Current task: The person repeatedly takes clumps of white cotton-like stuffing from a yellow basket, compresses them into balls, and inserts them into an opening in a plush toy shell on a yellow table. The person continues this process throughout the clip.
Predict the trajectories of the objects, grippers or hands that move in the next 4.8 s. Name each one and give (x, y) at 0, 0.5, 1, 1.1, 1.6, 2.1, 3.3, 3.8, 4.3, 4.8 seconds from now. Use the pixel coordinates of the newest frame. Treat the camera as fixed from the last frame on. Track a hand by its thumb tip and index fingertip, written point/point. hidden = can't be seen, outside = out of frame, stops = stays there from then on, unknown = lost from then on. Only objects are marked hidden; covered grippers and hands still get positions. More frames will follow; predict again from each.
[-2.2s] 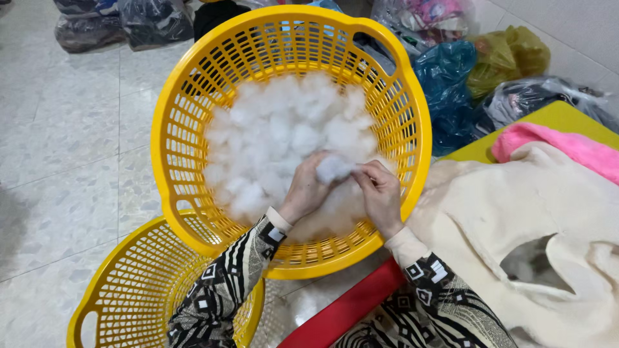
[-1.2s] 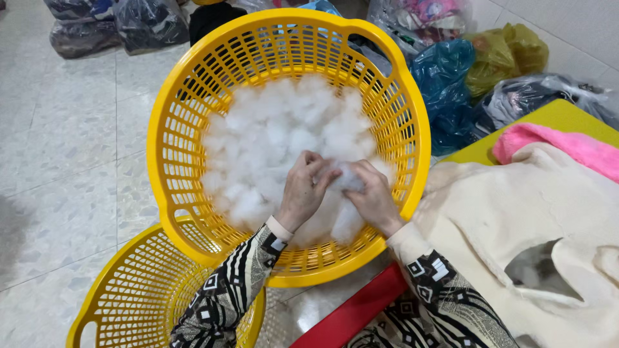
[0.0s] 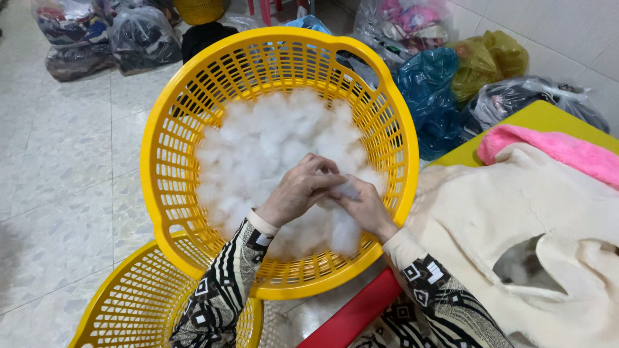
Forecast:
clump of white stuffing: (345, 190) (340, 197) (336, 198) (334, 199) (325, 198) (286, 177) (315, 202) (316, 190) (330, 196) (314, 197)
left hand: (332, 194)/(344, 177) (263, 158)/(254, 129) (347, 230)/(328, 164) (338, 216)/(330, 166) (320, 204)/(321, 190) (302, 172)/(298, 167) (298, 173)/(317, 175) (307, 179)/(307, 175) (238, 172)/(202, 147) (301, 180)/(303, 177)
right hand: (335, 197)/(329, 188) (333, 197)/(329, 192) (333, 192)/(329, 177) (346, 185)/(329, 176) (352, 172)/(355, 175) (335, 176)/(333, 163) (311, 214)/(312, 168) (320, 201)/(323, 179) (330, 191)/(329, 185) (327, 198)/(328, 193)

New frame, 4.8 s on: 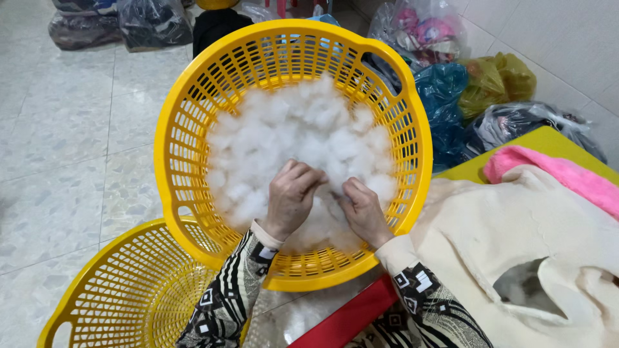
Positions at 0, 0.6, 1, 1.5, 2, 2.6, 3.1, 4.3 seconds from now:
clump of white stuffing: (329, 196) (332, 199) (333, 206) (318, 188) (326, 196) (345, 192) (334, 218) (331, 218)
left hand: (320, 178)/(322, 176) (348, 224)/(330, 177) (320, 220)/(330, 207) (316, 197)/(302, 172) (311, 197)/(316, 192) (282, 191)/(256, 155) (338, 231)/(329, 209) (342, 238)/(322, 201)
right hand: (340, 199)/(341, 194) (340, 199)/(335, 185) (365, 181)/(363, 179) (330, 208)/(332, 166) (330, 211)/(326, 200) (338, 199)/(344, 185) (338, 227)/(341, 198) (341, 228)/(342, 195)

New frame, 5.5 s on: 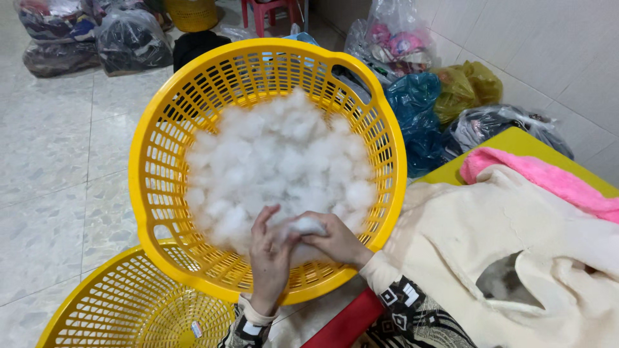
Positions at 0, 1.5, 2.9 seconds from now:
left hand: (295, 234)/(294, 220) (290, 247)/(300, 234) (208, 211)/(203, 206)
right hand: (299, 239)/(294, 227) (335, 215)/(326, 210) (303, 233)/(302, 224)

